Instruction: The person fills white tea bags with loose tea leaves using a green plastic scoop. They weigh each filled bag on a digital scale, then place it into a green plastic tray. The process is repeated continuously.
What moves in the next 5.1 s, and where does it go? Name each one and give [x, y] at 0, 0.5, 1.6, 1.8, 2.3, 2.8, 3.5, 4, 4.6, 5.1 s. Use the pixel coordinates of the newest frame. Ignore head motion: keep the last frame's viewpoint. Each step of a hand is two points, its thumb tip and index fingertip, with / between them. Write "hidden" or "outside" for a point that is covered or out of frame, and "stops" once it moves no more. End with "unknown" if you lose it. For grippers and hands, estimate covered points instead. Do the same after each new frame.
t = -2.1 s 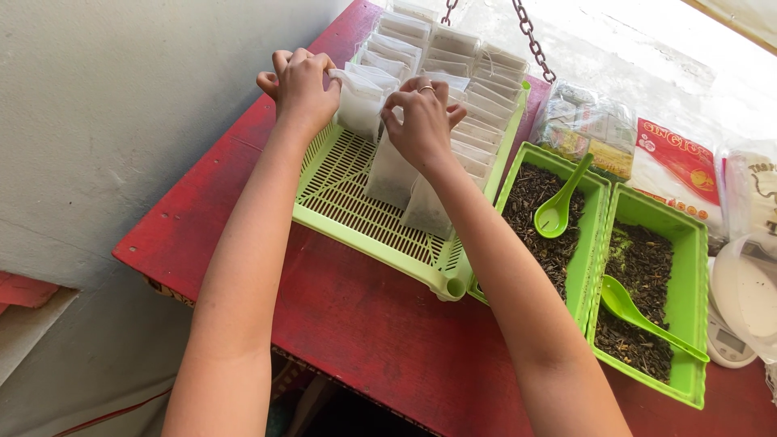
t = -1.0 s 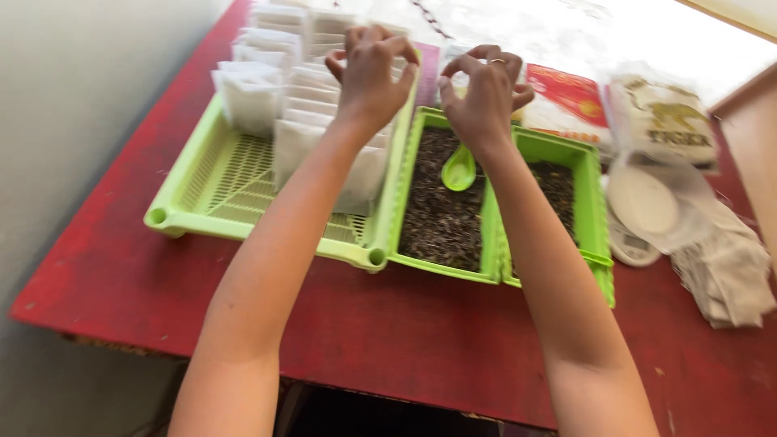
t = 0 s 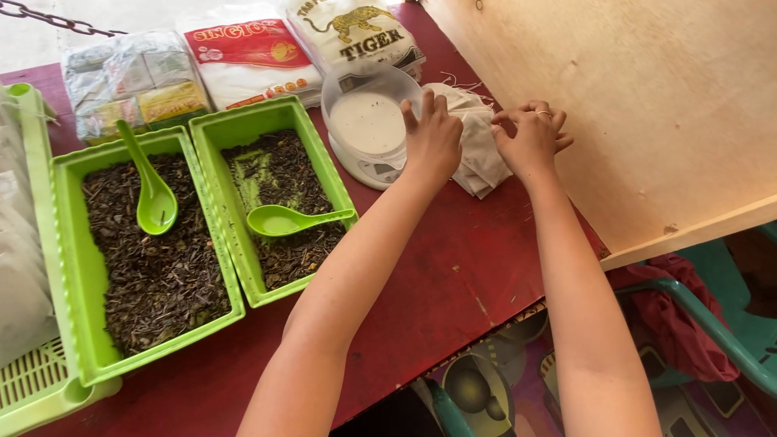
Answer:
pair of white drawstring tea bags: [478, 136] [474, 135] [153, 117] [135, 140] [135, 175] [147, 183] [150, 189] [139, 193] [126, 198] [135, 191]
left hand: [452, 142]/[449, 136] [447, 144]/[453, 138] [91, 93]/[86, 91] [78, 115]/[64, 106] [101, 147]/[94, 137] [96, 163]/[111, 176] [113, 165]/[100, 151] [91, 155]/[99, 163] [85, 156]/[95, 172] [99, 160]/[88, 171]
right hand: [497, 130]/[497, 124] [479, 138]/[485, 126] [172, 88]/[178, 77] [147, 111]/[152, 101] [152, 150]/[152, 142] [139, 162]/[138, 156] [127, 163]/[144, 158] [133, 153]/[119, 156] [117, 162]/[108, 153] [114, 167]/[151, 157]

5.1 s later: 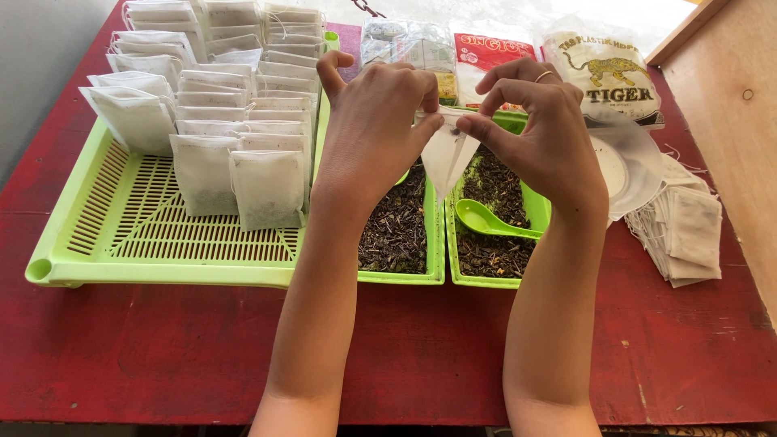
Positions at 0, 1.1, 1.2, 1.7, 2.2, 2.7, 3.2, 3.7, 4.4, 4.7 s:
pair of white drawstring tea bags: [448, 148] [447, 136] [448, 135] [445, 132] [441, 127] [440, 137] [443, 140] [436, 139] [438, 153] [437, 150]
green plastic scoop: [490, 222] [490, 222] [490, 222] [490, 222] [490, 222] [491, 223] [501, 187] [482, 176] [493, 230] [492, 226]
left hand: [443, 115]/[433, 120] [419, 104]/[446, 108] [436, 113]/[442, 104] [458, 155]/[452, 96] [419, 146]/[425, 140] [410, 151]/[421, 145] [419, 150]/[425, 151] [431, 157]/[424, 149] [417, 166]/[416, 166] [415, 166]/[414, 166]
right hand: [456, 124]/[481, 127] [468, 115]/[474, 107] [468, 117]/[470, 106] [472, 118]/[475, 108] [486, 132]/[486, 101] [528, 243]/[529, 229] [512, 165]/[527, 151] [505, 160]/[508, 155] [513, 191]/[516, 201] [512, 180]/[515, 194]

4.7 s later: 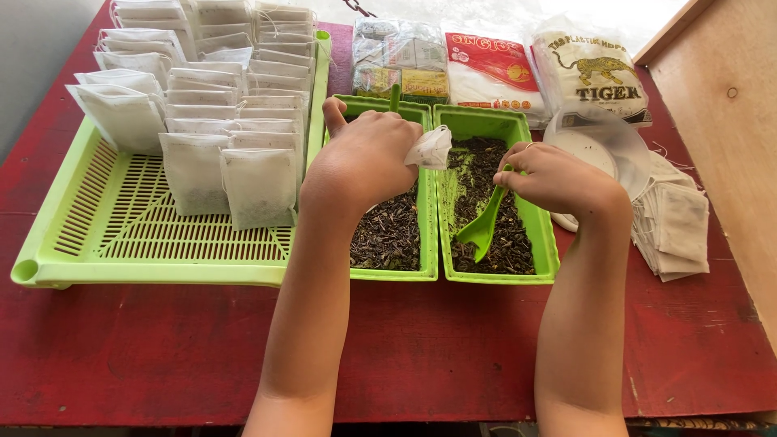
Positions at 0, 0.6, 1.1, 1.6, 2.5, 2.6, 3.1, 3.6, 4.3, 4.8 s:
pair of white drawstring tea bags: [429, 148] [434, 153] [445, 169] [431, 148] [423, 149] [424, 149] [427, 149] [429, 155] [447, 176] [446, 162]
green plastic scoop: [484, 223] [508, 187] [516, 138] [502, 102] [487, 171] [478, 189] [484, 219] [511, 175] [525, 121] [509, 99]
left hand: [407, 164]/[406, 165] [409, 167]/[411, 162] [448, 198]/[423, 174] [448, 161]/[417, 161] [433, 159]/[401, 150] [435, 158]/[403, 150] [438, 159]/[405, 149] [443, 165]/[410, 160] [469, 189]/[430, 180] [468, 167]/[418, 171]
right hand: [503, 177]/[507, 192] [551, 131]/[545, 151] [595, 87]/[579, 118] [571, 102]/[548, 95] [502, 150]/[504, 151] [496, 158]/[499, 157] [494, 178]/[508, 189] [560, 118]/[563, 147] [611, 77]/[594, 101] [574, 94]/[556, 86]

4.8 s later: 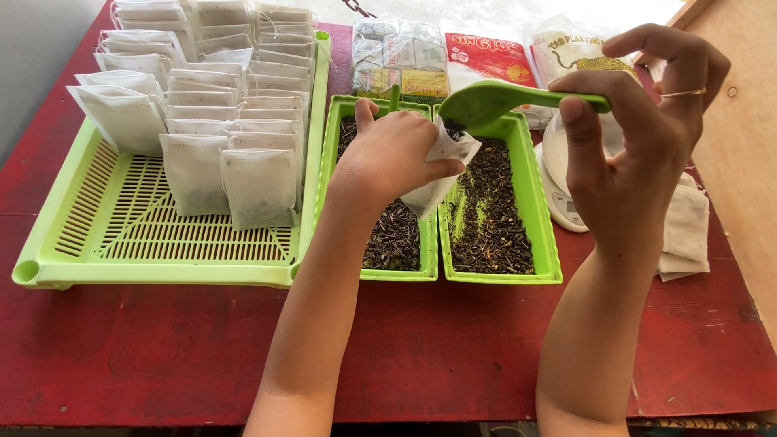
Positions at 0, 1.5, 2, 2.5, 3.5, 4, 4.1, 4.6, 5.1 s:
pair of white drawstring tea bags: [444, 161] [464, 133] [473, 120] [464, 140] [484, 113] [476, 136] [482, 132] [472, 122] [471, 132]
green plastic scoop: [505, 98] [488, 222] stops
left hand: [467, 166]/[417, 171] [471, 150]/[445, 143] [460, 151]/[450, 116] [490, 134]/[458, 148] [480, 115]/[460, 122] [391, 142]/[426, 144] [426, 148]/[437, 142] [457, 110]/[439, 129] [462, 116]/[449, 135]
right hand: [571, 93]/[554, 85] [480, 134]/[486, 123] [523, 97]/[523, 95] [493, 116]/[495, 113] [480, 133]/[479, 110] [482, 149]/[477, 138] [484, 145]/[475, 133] [474, 156]/[472, 121] [460, 163]/[452, 155]

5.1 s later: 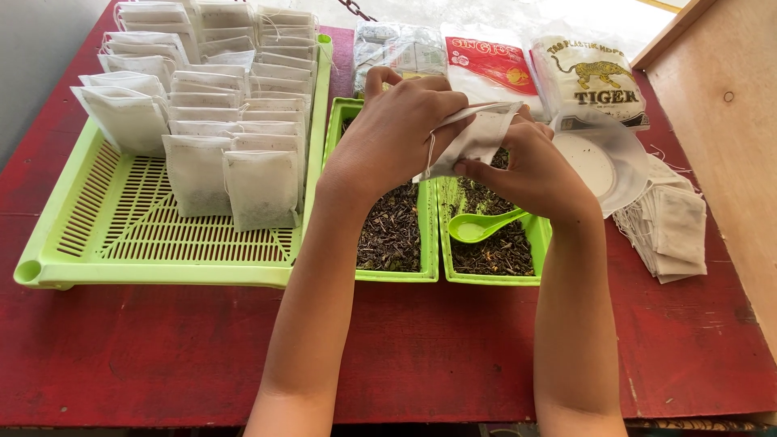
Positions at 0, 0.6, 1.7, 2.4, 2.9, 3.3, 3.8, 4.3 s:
pair of white drawstring tea bags: [472, 136] [456, 150] [465, 159] [467, 141] [456, 148] [463, 147] [457, 151] [445, 146]
left hand: [463, 120]/[450, 138] [468, 129]/[445, 141] [471, 131]/[464, 130] [466, 139]/[445, 110] [453, 126]/[452, 125] [465, 170]/[472, 112] [433, 173]/[436, 179] [413, 167]/[411, 163]
right hand: [460, 166]/[452, 159] [476, 133]/[475, 112] [484, 119]/[489, 123] [477, 136]/[490, 131] [481, 136]/[495, 127] [481, 133]/[491, 131] [494, 164]/[496, 125] [509, 220]/[515, 207]

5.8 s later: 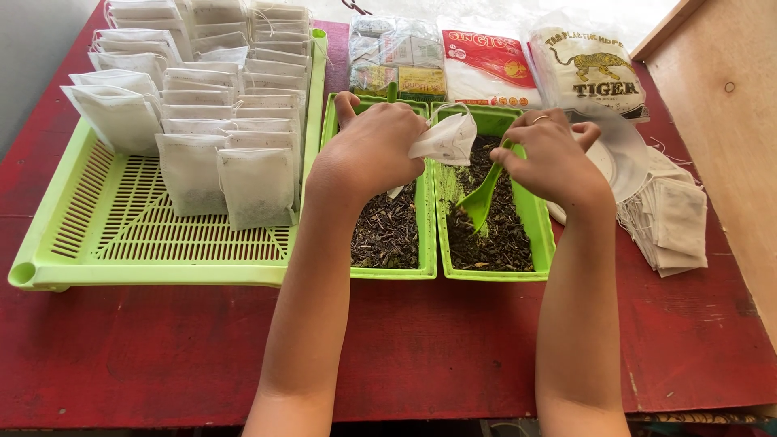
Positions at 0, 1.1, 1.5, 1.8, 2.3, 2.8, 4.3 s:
pair of white drawstring tea bags: [444, 142] [438, 149] [448, 163] [447, 146] [455, 141] [452, 132] [473, 122]
green plastic scoop: [483, 197] [516, 146] [519, 129] [514, 115] [516, 98] [513, 156] [489, 218]
left hand: [416, 160]/[411, 159] [399, 165]/[403, 166] [409, 183]/[412, 188] [441, 175]/[418, 164] [451, 166]/[430, 158] [449, 160]/[421, 152] [458, 179]/[428, 159]
right hand: [497, 154]/[502, 157] [572, 92]/[571, 102] [582, 80]/[576, 106] [576, 69]/[571, 84] [577, 86]/[570, 87] [540, 119]/[564, 113] [511, 102]/[509, 94]

